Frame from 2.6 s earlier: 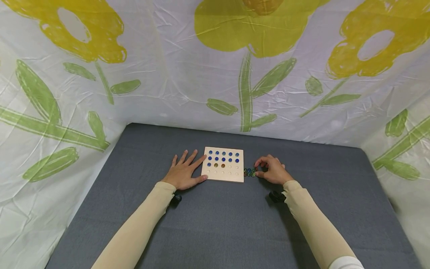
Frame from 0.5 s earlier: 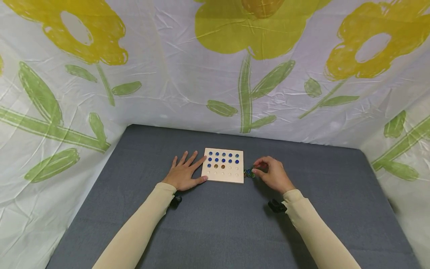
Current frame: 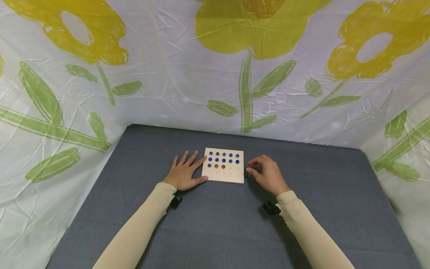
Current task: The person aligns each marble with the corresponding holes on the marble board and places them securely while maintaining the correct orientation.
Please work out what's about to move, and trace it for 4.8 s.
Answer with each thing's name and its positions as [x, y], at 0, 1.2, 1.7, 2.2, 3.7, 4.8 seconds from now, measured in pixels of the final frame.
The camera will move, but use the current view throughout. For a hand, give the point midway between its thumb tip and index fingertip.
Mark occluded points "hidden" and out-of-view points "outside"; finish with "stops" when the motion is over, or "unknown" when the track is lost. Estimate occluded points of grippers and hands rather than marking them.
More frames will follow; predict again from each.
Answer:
amber glass marble: [249, 167] [237, 166] [233, 166] [231, 167] stops
right hand: [244, 167] [231, 167] [228, 167] [226, 167] [234, 166] [253, 169]

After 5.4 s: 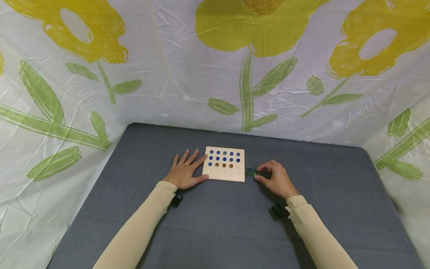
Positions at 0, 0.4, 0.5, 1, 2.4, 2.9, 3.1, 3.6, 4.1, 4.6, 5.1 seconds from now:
yellow-green glass marble: [254, 174] [254, 174] [254, 174] [254, 174] [255, 174] [255, 175] [255, 175] [255, 173] [253, 170] [245, 167] [241, 166]
right hand: [252, 174] [252, 176] [251, 176] [250, 176] [250, 176] [250, 176] [250, 176] [251, 175] [248, 172] [239, 169] [235, 167]

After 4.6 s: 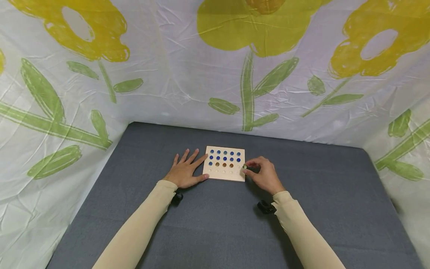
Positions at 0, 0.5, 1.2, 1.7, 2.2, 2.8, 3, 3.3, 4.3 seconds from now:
right hand: [240, 168] [236, 166] [234, 166] [234, 167] [234, 166] [241, 166] [247, 167] [251, 168] [252, 170]

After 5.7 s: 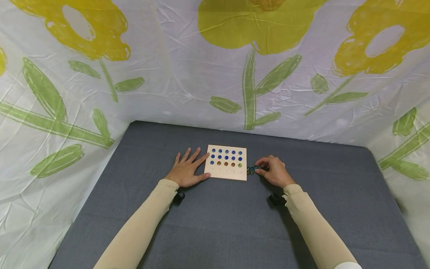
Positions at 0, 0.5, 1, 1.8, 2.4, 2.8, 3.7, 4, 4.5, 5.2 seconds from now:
green glass marble: [256, 167] [257, 167] [250, 168] [233, 168] [218, 167] [215, 167] [213, 168] stops
right hand: [251, 169] [252, 169] [245, 170] [228, 169] [213, 167] [210, 167] stops

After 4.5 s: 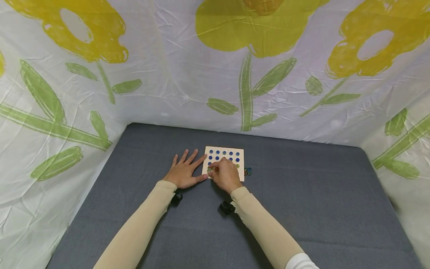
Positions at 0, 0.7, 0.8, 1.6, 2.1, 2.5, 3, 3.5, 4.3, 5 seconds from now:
right hand: [205, 169] [206, 169] [206, 168] [219, 168] [228, 168] [235, 169] [240, 169] [241, 171] [246, 173] [246, 174]

